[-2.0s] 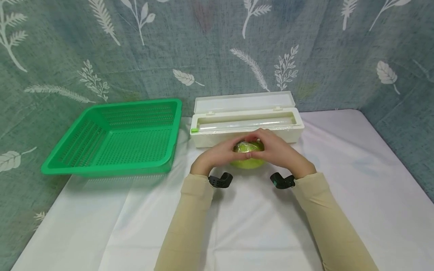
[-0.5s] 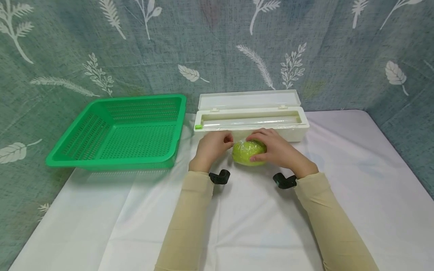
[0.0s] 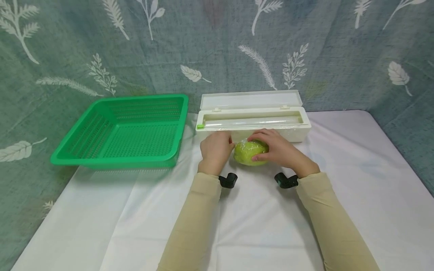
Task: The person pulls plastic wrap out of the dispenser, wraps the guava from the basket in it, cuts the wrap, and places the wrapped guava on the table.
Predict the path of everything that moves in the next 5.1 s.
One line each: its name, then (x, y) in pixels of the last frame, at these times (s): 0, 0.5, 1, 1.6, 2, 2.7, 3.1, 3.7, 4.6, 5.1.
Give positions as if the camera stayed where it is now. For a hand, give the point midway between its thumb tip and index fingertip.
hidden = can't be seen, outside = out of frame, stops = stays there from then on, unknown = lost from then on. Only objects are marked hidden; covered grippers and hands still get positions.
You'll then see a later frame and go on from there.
small green cutter slider: (201, 126) (201, 126) (201, 126) (201, 126) (202, 126) (204, 126) (205, 125) (210, 126) (213, 126) (214, 126)
left hand: (224, 145) (226, 144) (223, 137) (201, 118) (196, 120) (197, 121) (198, 122) (201, 124) (200, 128) (204, 127)

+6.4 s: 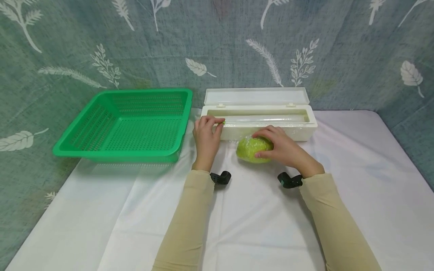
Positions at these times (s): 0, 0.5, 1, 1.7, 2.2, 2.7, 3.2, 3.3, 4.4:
small green cutter slider: (221, 123) (223, 123) (225, 123) (227, 123) (228, 123) (230, 123) (232, 123) (232, 123) (237, 122)
left hand: (215, 123) (217, 122) (217, 122) (220, 122) (221, 122) (222, 122) (225, 124) (225, 124) (233, 124)

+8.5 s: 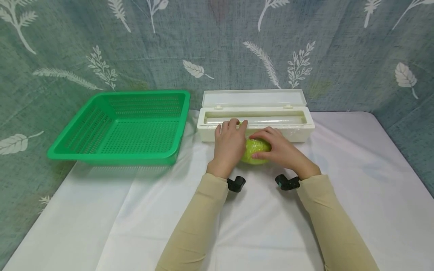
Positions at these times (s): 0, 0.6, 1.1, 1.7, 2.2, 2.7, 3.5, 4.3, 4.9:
left hand: (236, 129) (237, 129) (236, 129) (238, 129) (238, 130) (240, 130) (243, 128) (254, 134) unknown

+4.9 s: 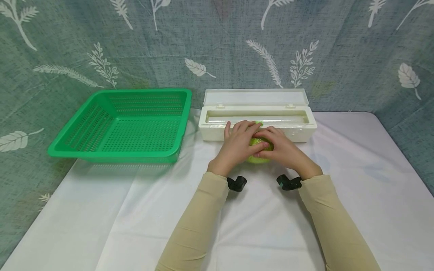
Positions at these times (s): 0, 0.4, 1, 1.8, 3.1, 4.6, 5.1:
small green cutter slider: (260, 124) (261, 124) (263, 124) (264, 124) (266, 124) stops

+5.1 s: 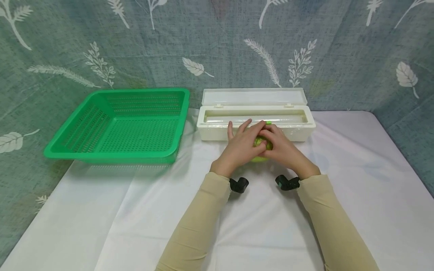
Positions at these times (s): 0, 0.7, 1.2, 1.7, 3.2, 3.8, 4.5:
small green cutter slider: (268, 123) (268, 123) (269, 124) (270, 124) (280, 124) (281, 123) (284, 123)
right hand: (246, 143) (246, 141) (244, 141) (244, 142) (250, 140) (254, 134) (258, 132)

